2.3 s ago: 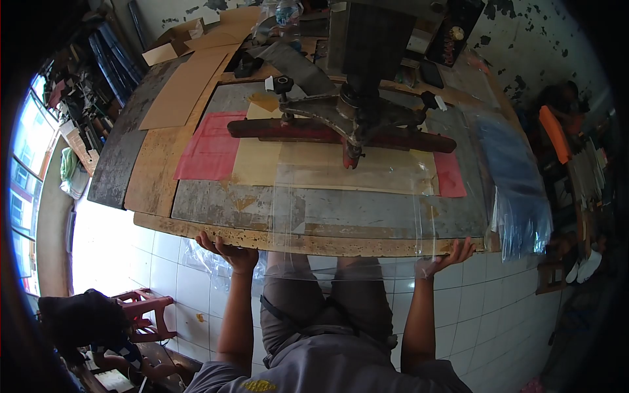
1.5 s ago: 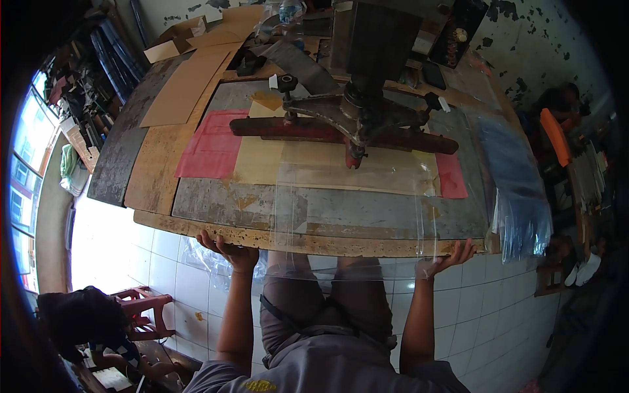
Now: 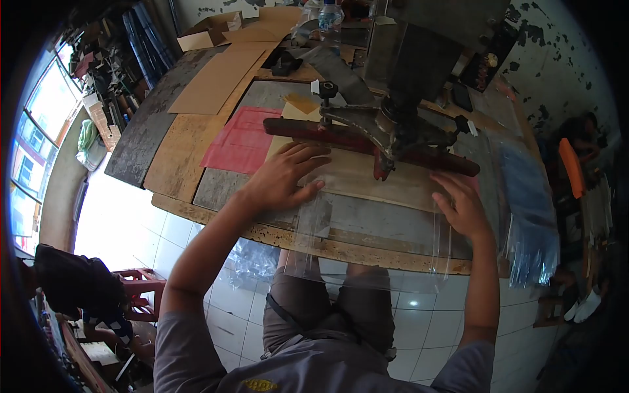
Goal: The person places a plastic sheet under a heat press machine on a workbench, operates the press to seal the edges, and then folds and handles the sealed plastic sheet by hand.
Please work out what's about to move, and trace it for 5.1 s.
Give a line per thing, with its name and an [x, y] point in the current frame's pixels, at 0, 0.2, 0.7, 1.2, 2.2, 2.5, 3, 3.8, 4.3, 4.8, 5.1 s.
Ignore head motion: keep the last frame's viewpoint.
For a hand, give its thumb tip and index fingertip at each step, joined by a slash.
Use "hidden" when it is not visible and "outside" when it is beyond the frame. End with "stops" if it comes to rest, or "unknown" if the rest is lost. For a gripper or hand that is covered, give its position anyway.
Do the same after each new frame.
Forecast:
clear plastic sheet: [374, 222] [374, 223] [373, 222] [373, 220] [370, 259] [374, 259] [373, 255] [373, 254] [373, 257] [370, 254] [369, 254]
left hand: [318, 183]/[328, 159] [319, 183]/[326, 160] [317, 181]/[322, 165] [310, 166]/[299, 171] [304, 211]/[295, 211] [305, 217]/[297, 190] [302, 213]/[294, 189] [300, 212]/[298, 187] [305, 215]/[295, 187] stops
right hand: [437, 197]/[436, 176] [433, 196]/[433, 178] [439, 192]/[440, 182] [446, 186]/[450, 188] [465, 234]/[461, 236] [466, 235]/[465, 229] [466, 240]/[468, 226] [464, 244]/[466, 231] [463, 234]/[464, 222] [460, 231]/[461, 219] [458, 230]/[460, 220]

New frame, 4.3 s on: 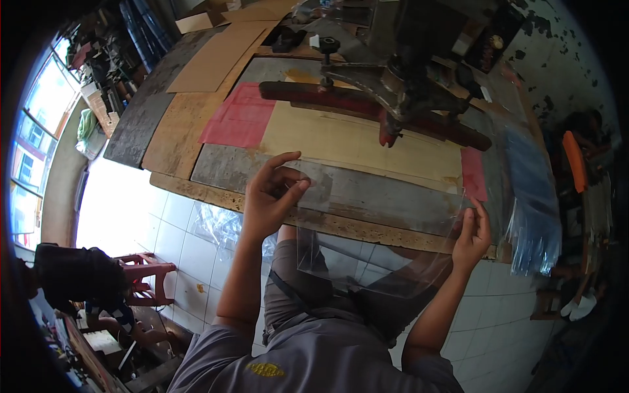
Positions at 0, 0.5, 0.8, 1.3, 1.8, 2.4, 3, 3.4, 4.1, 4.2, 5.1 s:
right hand: [470, 210]/[471, 198] [467, 207]/[468, 195] [466, 206]/[467, 196] [465, 206]/[466, 196] [467, 208]/[466, 198] [465, 206]/[465, 196] [463, 206]/[462, 197] [465, 207]/[465, 198] [470, 214]/[472, 202] [471, 215]/[472, 204] [453, 206]/[463, 187]

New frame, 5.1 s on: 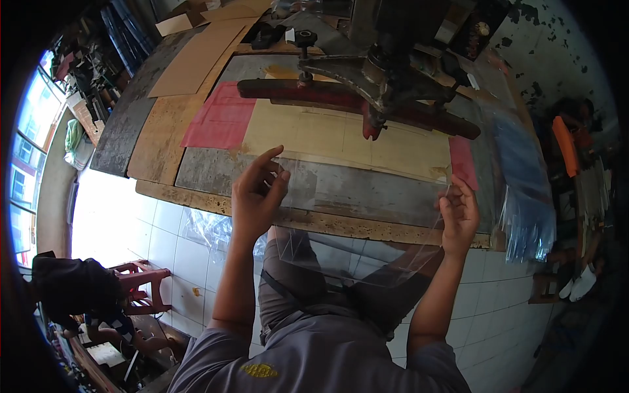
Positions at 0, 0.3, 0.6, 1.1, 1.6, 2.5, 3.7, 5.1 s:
clear plastic sheet: [360, 220] [359, 219] [360, 218] [363, 218] [363, 218] [362, 219] [356, 252] [363, 233]
left hand: [285, 176]/[280, 151] [286, 176]/[280, 150] [288, 177]/[282, 152] [287, 177]/[282, 151] [288, 177]/[283, 153] [287, 177]/[283, 153] [262, 243]/[252, 249] [284, 202]/[288, 177]
right hand: [443, 198]/[453, 178] [441, 203]/[449, 189] [440, 205]/[448, 188] [441, 205]/[452, 188] [441, 206]/[452, 191] [440, 205]/[452, 192] [438, 255]/[445, 215] [441, 219]/[444, 204]

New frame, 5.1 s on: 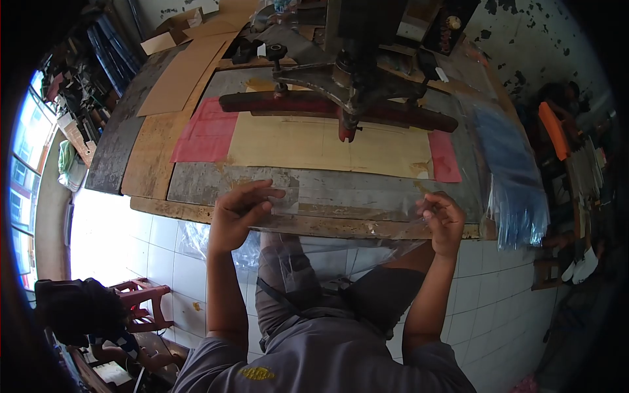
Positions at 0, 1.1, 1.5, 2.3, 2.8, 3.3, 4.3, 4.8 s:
clear plastic sheet: [346, 231] [339, 234] [338, 232] [342, 230] [347, 289] [314, 214] [414, 272] [409, 305]
left hand: [268, 207]/[270, 183] [268, 198]/[264, 181] [267, 198]/[260, 180] [268, 204]/[262, 185] [333, 282]/[336, 258] [212, 215]/[232, 202] [300, 265]/[310, 196] [321, 341]/[368, 241]
right hand: [423, 212]/[425, 196] [430, 212]/[430, 198] [431, 212]/[430, 198] [432, 211]/[434, 204] [405, 265]/[407, 267] [352, 330]/[351, 323] [405, 309]/[384, 244] [342, 324]/[328, 268]

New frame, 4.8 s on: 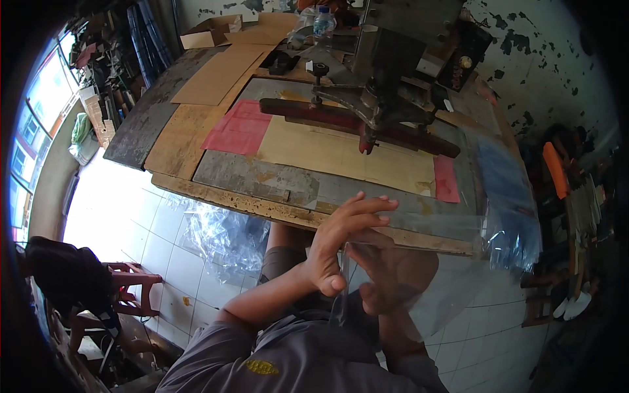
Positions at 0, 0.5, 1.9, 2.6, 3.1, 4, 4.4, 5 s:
clear plastic sheet: [413, 270] [401, 272] [401, 267] [414, 269] [417, 279] [403, 294] [402, 293] [399, 280]
left hand: [340, 290]/[383, 215] [345, 280]/[369, 217] [366, 266]/[377, 191] [376, 299]/[400, 213] [380, 332]/[423, 236] [356, 351]/[384, 299] [364, 348]/[391, 299] [377, 321]/[408, 219]
right hand: [353, 292]/[347, 239] [343, 299]/[337, 240] [394, 269]/[419, 239] [400, 300]/[445, 239] [374, 296]/[400, 247] [352, 323]/[359, 288] [350, 311]/[364, 274] [361, 305]/[389, 267]

